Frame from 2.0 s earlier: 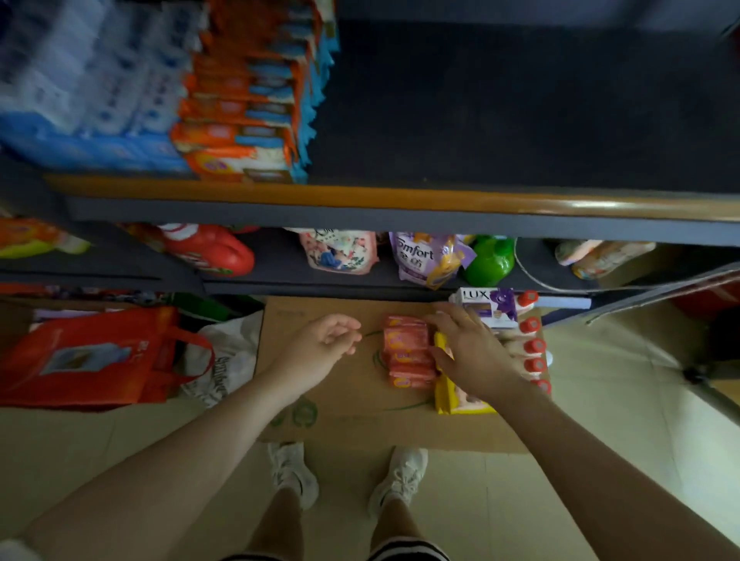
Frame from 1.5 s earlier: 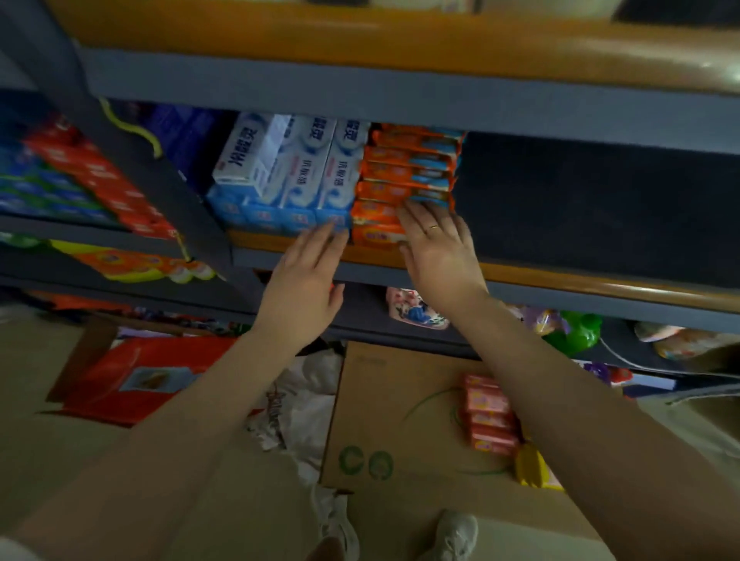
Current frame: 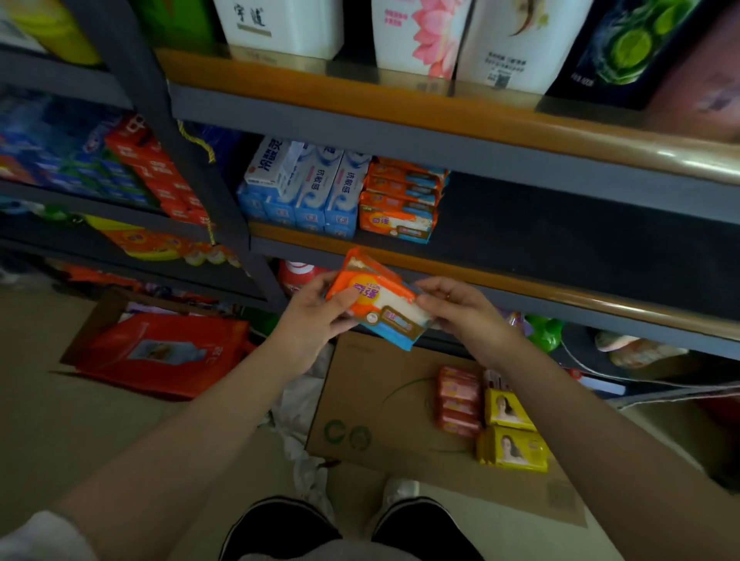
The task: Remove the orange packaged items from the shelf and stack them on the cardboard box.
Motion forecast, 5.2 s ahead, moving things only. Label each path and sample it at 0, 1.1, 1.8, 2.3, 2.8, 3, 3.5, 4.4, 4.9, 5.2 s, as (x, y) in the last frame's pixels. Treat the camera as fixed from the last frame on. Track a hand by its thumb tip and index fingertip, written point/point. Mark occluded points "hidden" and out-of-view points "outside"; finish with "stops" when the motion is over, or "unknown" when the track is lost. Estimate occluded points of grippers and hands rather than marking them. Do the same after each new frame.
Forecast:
orange and blue soap pack: (379, 301) (415, 351) (414, 371) stops
orange and blue soap pack: (397, 223) (397, 223) (397, 223) (397, 223) (397, 223) (395, 224) (395, 231) (380, 307) (415, 344) (440, 348)
left hand: (358, 289)/(356, 279) (406, 353)/(403, 329) (380, 340)/(383, 339) (367, 303)/(375, 295) (345, 253)/(350, 207) (348, 253)/(352, 206) (356, 250)/(354, 197) (357, 301)/(357, 274) (386, 312)/(387, 337) (397, 310)/(400, 338)
right hand: (415, 297)/(410, 288) (419, 364)/(432, 344) (423, 365)/(417, 354) (414, 306)/(409, 303) (409, 240)/(396, 205) (423, 237)/(424, 215) (420, 250)/(421, 221) (393, 307)/(408, 289) (438, 300)/(424, 310) (448, 349)/(440, 315)

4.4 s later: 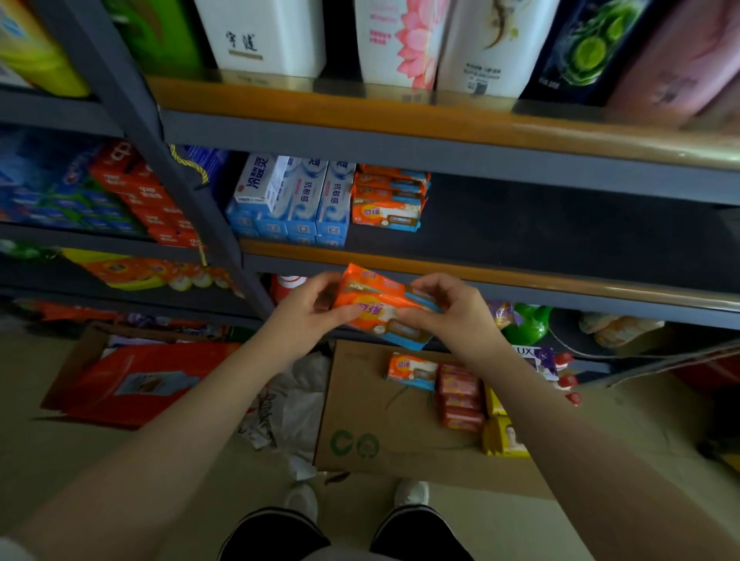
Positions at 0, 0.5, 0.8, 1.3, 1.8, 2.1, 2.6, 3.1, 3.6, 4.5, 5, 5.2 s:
orange and blue soap pack: (387, 308) (414, 336) (430, 335) (431, 342) (406, 369) (402, 368) (415, 369) stops
orange and blue soap pack: (386, 213) (386, 213) (386, 213) (386, 213) (386, 213) (386, 213) (386, 213) (386, 213) (387, 216) (366, 291) (425, 338) (445, 350)
left hand: (361, 306)/(357, 280) (389, 314)/(392, 338) (400, 311)/(405, 337) (397, 314)/(407, 343) (391, 374)/(393, 338) (372, 357)/(375, 345) (365, 342)/(371, 332) (346, 261)/(343, 211) (340, 271)/(343, 216) (368, 302)/(366, 275) (402, 326)/(411, 339) (420, 338)/(423, 349)
right hand: (397, 308)/(409, 289) (440, 296)/(427, 307) (454, 342)/(443, 310) (456, 319)/(435, 342) (420, 392)/(415, 346) (413, 389)/(417, 356) (405, 368)/(412, 340) (386, 222)/(389, 195) (410, 230)/(409, 210) (378, 316)/(393, 287) (456, 329)/(447, 325) (469, 333)/(461, 336)

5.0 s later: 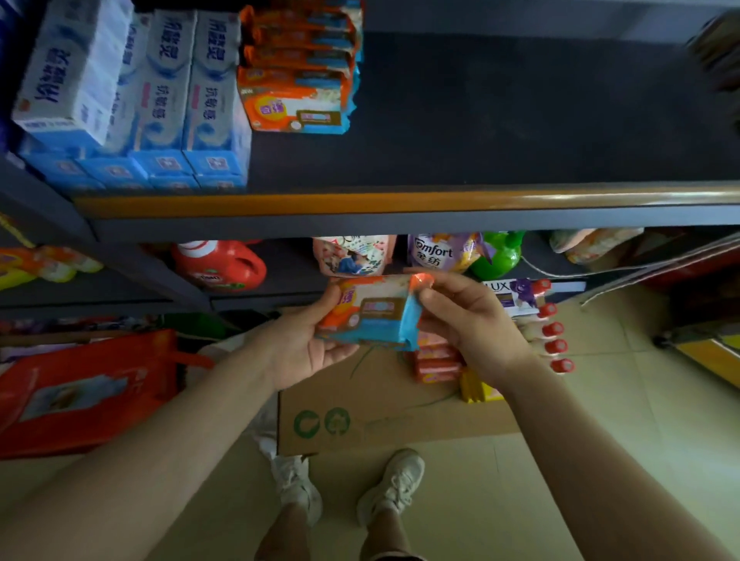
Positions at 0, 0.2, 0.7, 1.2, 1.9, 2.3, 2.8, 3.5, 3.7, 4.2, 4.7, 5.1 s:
orange and blue soap pack: (372, 310) (395, 319) (420, 317) (391, 351) (368, 318) (377, 317) stops
orange and blue soap pack: (295, 106) (295, 106) (295, 106) (295, 106) (295, 106) (295, 106) (295, 106) (285, 109) (285, 107) (274, 192) (245, 292) (288, 311)
left hand: (344, 290)/(360, 304) (371, 303)/(379, 314) (380, 290)/(393, 326) (380, 348)/(381, 321) (316, 306)/(317, 296) (311, 279)/(313, 270) (268, 232)/(278, 192) (249, 219)/(232, 146) (248, 219)/(231, 145) (265, 205)/(218, 125) (232, 263)/(215, 229) (278, 265)/(298, 298)
right hand: (417, 285)/(404, 280) (435, 285)/(426, 290) (445, 307)/(427, 315) (396, 375)/(399, 324) (378, 333)/(375, 290) (380, 326)/(372, 286) (339, 226)/(336, 224) (336, 148)/(317, 107) (320, 122)/(312, 82) (309, 213)/(306, 169) (280, 301)/(290, 270) (339, 279)/(320, 278)

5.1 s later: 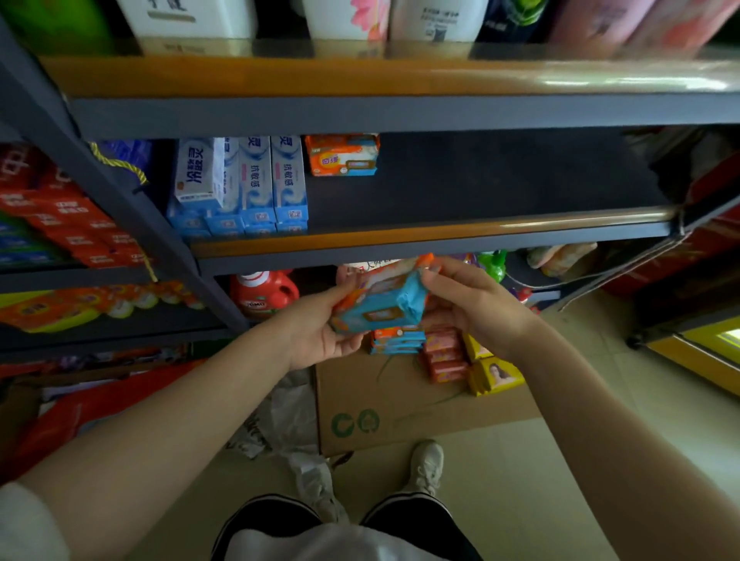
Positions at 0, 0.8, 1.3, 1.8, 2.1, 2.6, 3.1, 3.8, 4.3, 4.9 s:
orange and blue soap pack: (383, 298) (434, 333) (389, 378) (397, 369) stops
orange and blue soap pack: (343, 158) (343, 158) (343, 158) (343, 158) (343, 158) (334, 160) (339, 171) (379, 274) (384, 286) (419, 314)
left hand: (360, 277)/(371, 298) (424, 333)/(413, 310) (374, 363)/(365, 347) (349, 345)/(353, 339) (349, 269)/(349, 248) (333, 247)/(307, 184) (336, 238)/(313, 182) (366, 266)/(351, 246) (355, 278)/(369, 298) (389, 301)/(399, 330)
right hand: (420, 274)/(401, 278) (443, 338)/(445, 293) (400, 395)/(392, 358) (400, 379)/(395, 355) (399, 283)/(394, 275) (358, 169)/(348, 130) (367, 179)/(365, 151) (403, 273)/(397, 261) (429, 241)/(407, 259) (440, 278)/(427, 306)

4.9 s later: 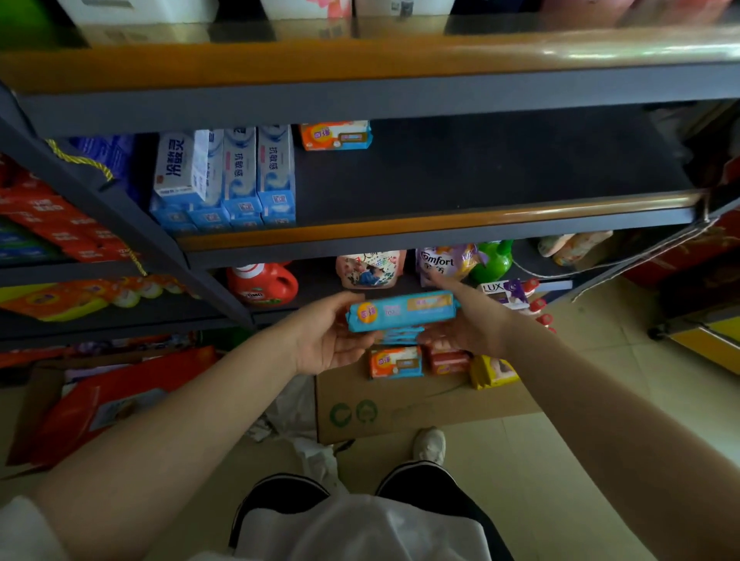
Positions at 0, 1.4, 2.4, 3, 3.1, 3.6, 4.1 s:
orange and blue soap pack: (401, 311) (391, 358) (398, 357) stops
orange and blue soap pack: (336, 136) (336, 136) (336, 136) (320, 148) (320, 146) (335, 246) (321, 285)
left hand: (369, 297)/(379, 328) (351, 336)/(357, 329) (327, 236)/(284, 159) (320, 247)/(283, 176) (318, 250)/(282, 181) (356, 267)/(344, 233) (327, 292)/(325, 256)
right hand: (423, 274)/(410, 303) (404, 372)/(401, 339) (352, 171)/(343, 145) (343, 146)/(336, 117) (339, 153)/(342, 123) (375, 272)/(367, 239) (351, 293)/(354, 254)

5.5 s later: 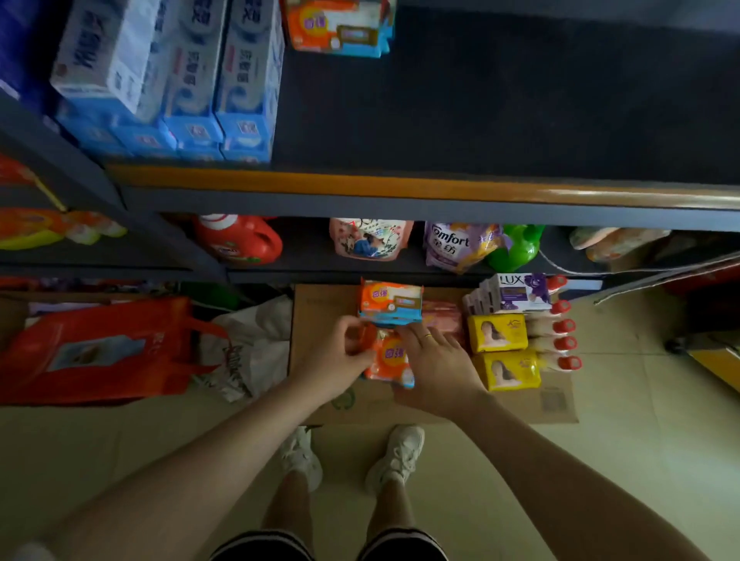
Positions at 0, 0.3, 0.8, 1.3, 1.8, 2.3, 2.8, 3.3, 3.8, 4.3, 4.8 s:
orange and blue soap pack: (390, 355) (378, 345) (396, 343) (396, 343) (396, 343) (396, 343) (396, 343) (396, 343) (396, 343) hidden hidden
orange and blue soap pack: (336, 28) (336, 28) (336, 28) (336, 28) (313, 23) (314, 83) (301, 267) (353, 311) (427, 330) (413, 353) (382, 339)
left hand: (380, 346)/(370, 320) (339, 329)/(346, 325) (322, 287)/(332, 278) (325, 162)/(269, 42) (328, 158)/(270, 35) (322, 126)/(290, 25) (324, 263)/(299, 211) (339, 241)/(352, 279) (404, 324)/(413, 379) (408, 339)/(391, 314) (318, 297)/(330, 290)
right hand: (392, 388)/(395, 323) (389, 361)/(391, 320) (381, 326)/(380, 305) (359, 77)/(356, 23) (367, 33)/outside (368, 112)/(371, 70) (360, 287)/(363, 255) (407, 250)/(396, 272) (478, 270)/(465, 315) (415, 383)/(417, 314) (403, 349)/(397, 313)

